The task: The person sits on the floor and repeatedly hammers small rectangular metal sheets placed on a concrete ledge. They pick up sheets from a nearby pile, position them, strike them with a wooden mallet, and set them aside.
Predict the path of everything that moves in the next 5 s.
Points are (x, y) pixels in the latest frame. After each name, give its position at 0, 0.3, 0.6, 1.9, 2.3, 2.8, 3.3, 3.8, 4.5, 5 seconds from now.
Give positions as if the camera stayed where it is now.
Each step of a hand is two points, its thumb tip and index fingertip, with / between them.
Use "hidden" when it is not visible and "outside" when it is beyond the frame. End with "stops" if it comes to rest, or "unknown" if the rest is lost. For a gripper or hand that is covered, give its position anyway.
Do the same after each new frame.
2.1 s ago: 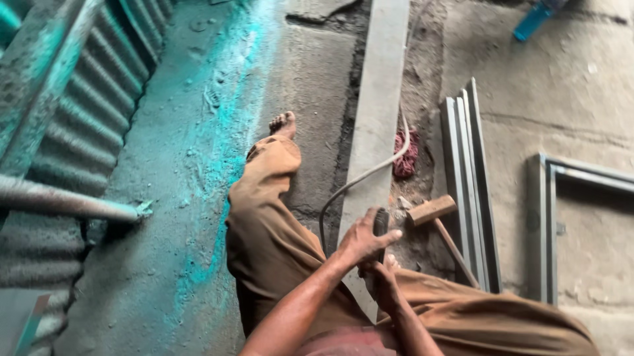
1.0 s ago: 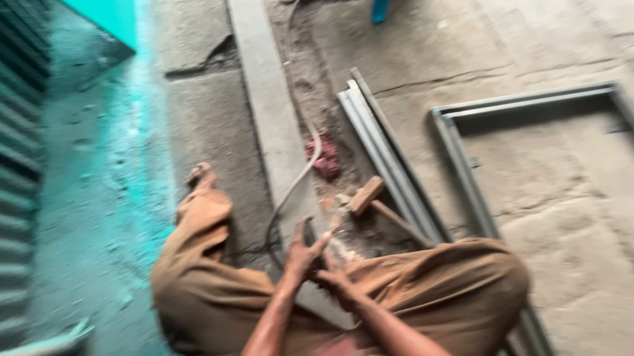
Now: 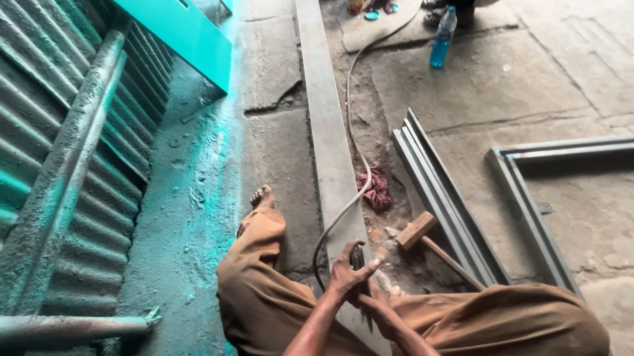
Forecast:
stack of small metal sheets: (359, 269) (360, 275) (364, 284) (365, 293) (363, 288) (363, 285) (362, 287) (364, 282) (362, 280) (357, 283)
grey cable: (368, 184) (368, 184) (368, 184) (378, 196) (380, 193) (379, 193) (379, 190) (368, 177) stops
left hand: (377, 264)/(362, 243) (375, 266)/(358, 247) (363, 255)/(352, 242) (308, 252)/(298, 251) (316, 239)/(301, 225) (329, 232)/(318, 228) (329, 221)/(313, 212) (333, 212)/(323, 214) (329, 212)/(328, 216) (328, 210)/(330, 214)
right hand: (355, 296)/(358, 272) (357, 295)/(351, 285) (358, 294)/(355, 291) (357, 302)/(360, 300) (356, 296)/(359, 294) (357, 295)/(357, 292) (360, 297)/(358, 289) (361, 294)/(352, 299) (359, 290)/(349, 297) (353, 313)/(373, 273)

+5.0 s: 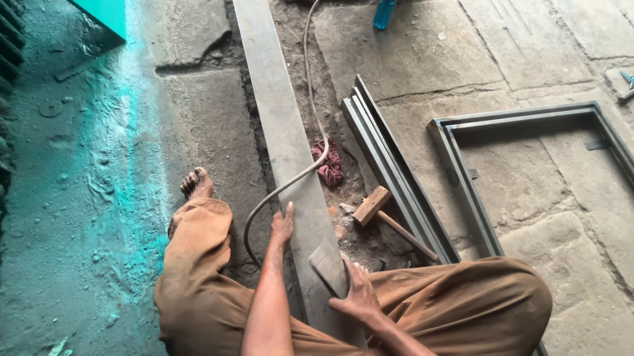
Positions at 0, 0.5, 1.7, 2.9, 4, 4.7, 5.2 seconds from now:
stack of small metal sheets: (330, 270) (319, 284) (348, 269) (343, 282) (344, 267) (360, 245) (355, 269)
left hand: (293, 196)/(291, 200) (298, 194)/(294, 197) (287, 221)/(285, 219) (327, 256)/(333, 257) (340, 249)/(348, 248) (355, 243)/(344, 228) (336, 240)/(333, 237)
right hand: (330, 301)/(345, 257) (331, 312)/(338, 261) (339, 295)/(340, 250) (345, 321)/(349, 270) (348, 286)/(357, 255) (355, 278)/(370, 248) (345, 293)/(374, 265)

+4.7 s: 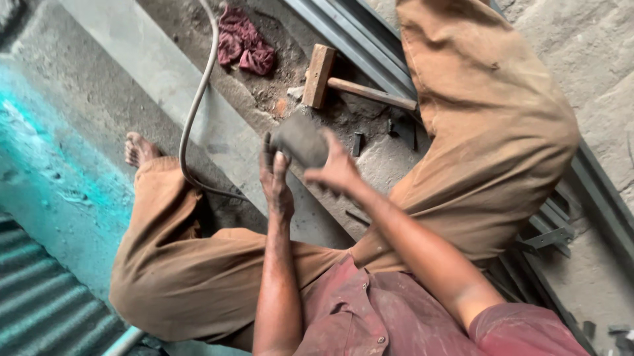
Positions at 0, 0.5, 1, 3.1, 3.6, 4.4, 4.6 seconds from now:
wooden mallet: (337, 84) (337, 84) (337, 84) (221, 136) (242, 142) (273, 91) (258, 121)
stack of small metal sheets: (299, 142) (331, 148) (323, 127) (343, 151) stops
small rectangular metal sheet: hidden (266, 159) (275, 157) hidden (277, 182) (280, 157) (280, 159)
left hand: (279, 155)/(268, 135) (270, 151)/(272, 144) (283, 150)/(282, 143) unknown
right hand: (311, 179)/(324, 129) (329, 177)/(351, 133) (314, 156)/(348, 113) (285, 191)/(299, 178) (290, 190)/(292, 176) (289, 169)/(297, 150) (298, 156)/(304, 139)

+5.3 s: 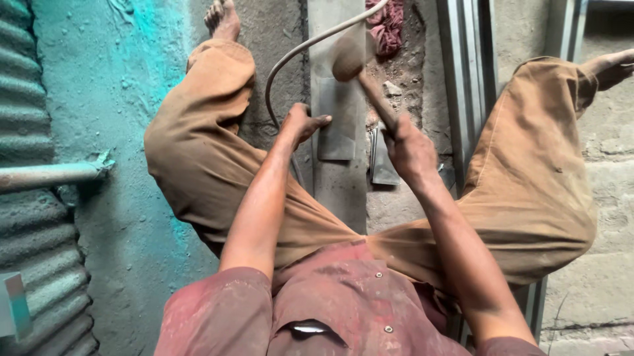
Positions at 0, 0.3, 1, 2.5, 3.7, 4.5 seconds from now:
wooden mallet: (362, 77) (384, 69) (385, 206) (484, 109) (592, 206) (484, 107)
small rectangular metal sheet: (338, 120) (337, 119) (335, 113) (317, 96) (324, 104) (321, 103)
left hand: (330, 119)/(319, 119) (329, 118)/(318, 122) (328, 103)/(317, 102) (312, 109)/(301, 79) (323, 110)/(307, 100) (322, 109)/(303, 102)
right hand: (383, 127)/(400, 121) (397, 120)/(408, 121) (390, 189)/(403, 184) (447, 161)/(452, 171) (507, 166)/(499, 159) (430, 168)/(427, 172)

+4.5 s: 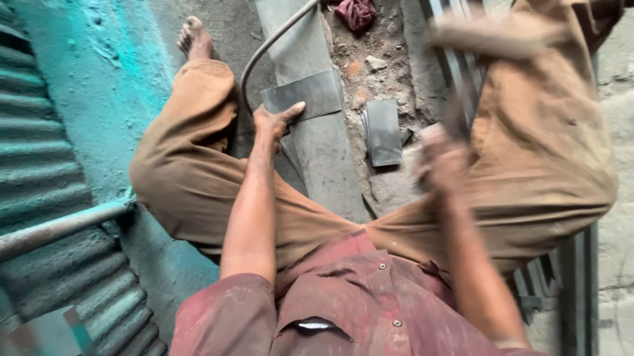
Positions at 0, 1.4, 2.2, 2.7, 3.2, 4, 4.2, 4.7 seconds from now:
wooden mallet: (475, 59) (416, 94) (404, 73) (360, 82) (337, 71) (579, 168) (330, 75) (330, 55)
left hand: (302, 105)/(285, 101) (311, 118)/(283, 71) (294, 104)/(254, 111) (293, 96)/(274, 98) (293, 95)/(273, 98) (294, 92)/(267, 94) stops
right hand: (427, 140)/(427, 144) (389, 155)/(394, 164) (390, 151)/(394, 153) (357, 155)/(362, 160) (353, 138)/(360, 137) (383, 148)/(393, 139) (358, 135)/(368, 129) (357, 127)/(367, 122)

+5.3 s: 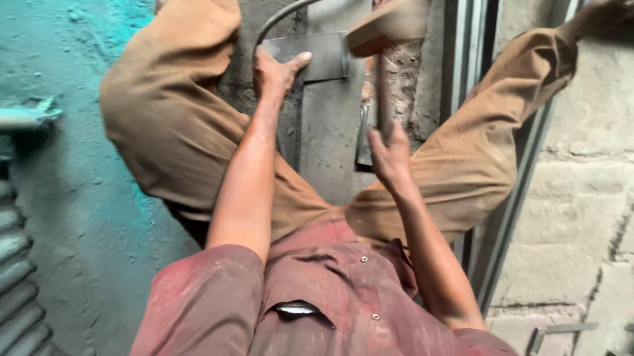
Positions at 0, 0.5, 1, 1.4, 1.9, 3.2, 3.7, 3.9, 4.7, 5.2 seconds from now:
wooden mallet: (384, 47) (378, 35) (378, 66) (385, 66) (366, 44) (436, 89) (434, 113) (500, 116) (594, 120) (439, 92)
small rectangular metal sheet: (305, 57) (305, 59) (309, 58) (308, 55) (308, 57) (312, 59) (305, 55) (312, 53) (316, 56) (326, 45)
left hand: (309, 57)/(272, 48) (307, 59)/(271, 49) (307, 57)/(269, 45) (303, 58)/(270, 53) (306, 57)/(277, 50) (298, 68)/(268, 46) (308, 52)/(275, 36) (320, 54)/(288, 33) (321, 55)/(284, 52) (323, 53)/(298, 36)
right hand: (380, 116)/(391, 113) (379, 106)/(388, 112) (378, 142)/(384, 144) (372, 148)/(381, 150) (366, 118)/(376, 126) (396, 148)/(390, 157) (391, 162)/(392, 170) (439, 164)/(443, 172) (525, 125)/(539, 121) (388, 146)/(393, 152)

